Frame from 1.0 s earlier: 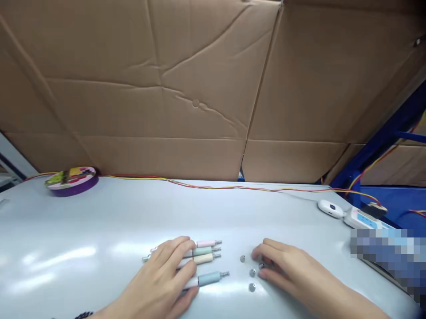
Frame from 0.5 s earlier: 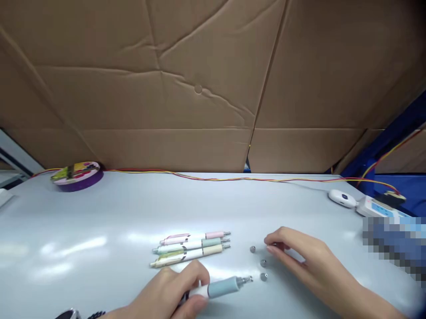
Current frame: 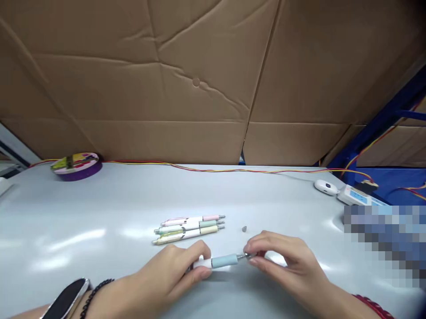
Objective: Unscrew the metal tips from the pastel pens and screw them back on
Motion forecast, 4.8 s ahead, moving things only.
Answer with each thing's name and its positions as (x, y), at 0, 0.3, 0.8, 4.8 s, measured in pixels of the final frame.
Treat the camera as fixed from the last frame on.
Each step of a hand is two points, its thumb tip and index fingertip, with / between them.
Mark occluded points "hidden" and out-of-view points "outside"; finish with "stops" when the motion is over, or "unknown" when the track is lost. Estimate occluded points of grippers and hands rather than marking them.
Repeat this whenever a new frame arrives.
pastel blue pen: (208, 263) (205, 266) (203, 271) (220, 288)
metal pen tip: (248, 255) (240, 262) (240, 266) (256, 266)
left hand: (208, 266)/(204, 271) (207, 267)/(201, 273) (210, 272)/(204, 276) outside
right hand: (251, 260)/(245, 258) (244, 262)/(237, 260) (244, 273)/(243, 264) unknown

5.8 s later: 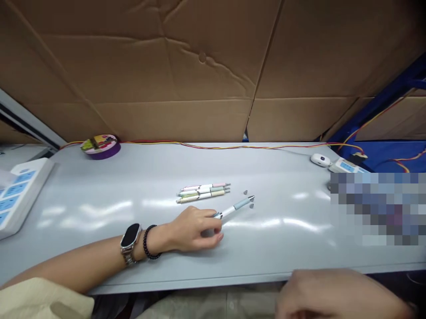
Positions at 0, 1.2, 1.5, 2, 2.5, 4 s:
pastel blue pen: (229, 212) (274, 156) (262, 177) stops
pastel yellow pen: (203, 196) (203, 196) (203, 196) (212, 202) hidden (216, 207)
metal pen tip: (252, 198) (262, 133) (248, 165) stops
metal pen tip: (251, 206) (251, 206) (251, 206) (250, 200) (249, 194) (238, 202)
left hand: (220, 233)/(214, 238) (213, 209)/(223, 209) (205, 200)/(209, 197) (216, 204)/(215, 208) unknown
right hand: (277, 304)/(274, 291) (271, 168)/(265, 159) (266, 180)/(263, 180) unknown

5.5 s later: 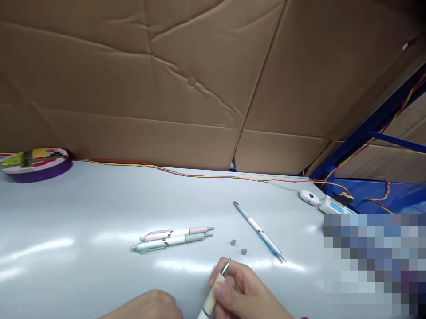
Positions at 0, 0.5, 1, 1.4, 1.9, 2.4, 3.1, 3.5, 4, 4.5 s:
pastel yellow pen: (207, 309) (210, 308) (252, 224) (259, 235) stops
pastel green pen: (172, 241) (172, 241) (172, 241) (176, 243) (182, 282) (190, 296) (187, 299) (188, 298) (186, 305) (190, 309)
metal pen tip: (226, 267) (233, 257) (235, 204) stops
metal pen tip: (244, 251) (244, 251) (244, 251) (244, 251) (250, 246) (229, 273) (228, 274) (228, 271) (228, 280) (229, 287)
right hand: (215, 281)/(210, 291) (229, 283)/(221, 281) (248, 223)/(255, 230) (244, 233)/(252, 237) (245, 247)/(243, 249) (227, 276)/(222, 273) (227, 275)/(218, 273) (226, 274)/(218, 272) (225, 281)/(220, 283) (230, 292)/(224, 291)

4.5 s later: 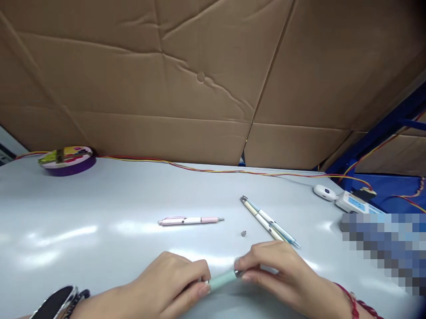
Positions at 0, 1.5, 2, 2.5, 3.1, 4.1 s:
pastel green pen: (203, 287) (223, 309) (223, 306) (327, 245) (253, 220) (255, 231)
pastel pink pen: (191, 221) (191, 221) (191, 221) (191, 221) (190, 227) (204, 253)
metal pen tip: (239, 272) (231, 257) (232, 253) (325, 180) (236, 203) (234, 205)
metal pen tip: (244, 233) (244, 233) (244, 233) (244, 233) (244, 233) (242, 252)
right hand: (240, 276)/(234, 276) (222, 277)/(213, 299) (220, 286)/(209, 298) (310, 226)/(301, 248) (247, 228)/(243, 223) (242, 254)/(236, 249)

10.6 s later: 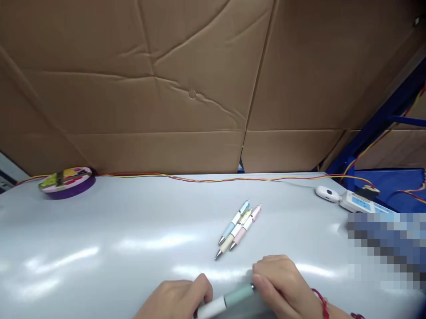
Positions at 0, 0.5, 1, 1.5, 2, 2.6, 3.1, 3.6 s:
pastel green pen: (214, 307) (217, 295) (219, 283) (236, 280) (235, 283) (237, 273) (231, 266) (238, 283)
metal pen tip: (254, 286) (252, 272) (255, 262) (255, 278) (252, 274) (252, 273) (250, 261) (258, 276)
right hand: (257, 276)/(272, 304) (253, 283)/(252, 289) (253, 260)/(254, 270) (252, 269)/(269, 285) (252, 269)/(263, 284) (254, 271)/(241, 264) (247, 270)/(244, 269) (253, 286)/(238, 285)

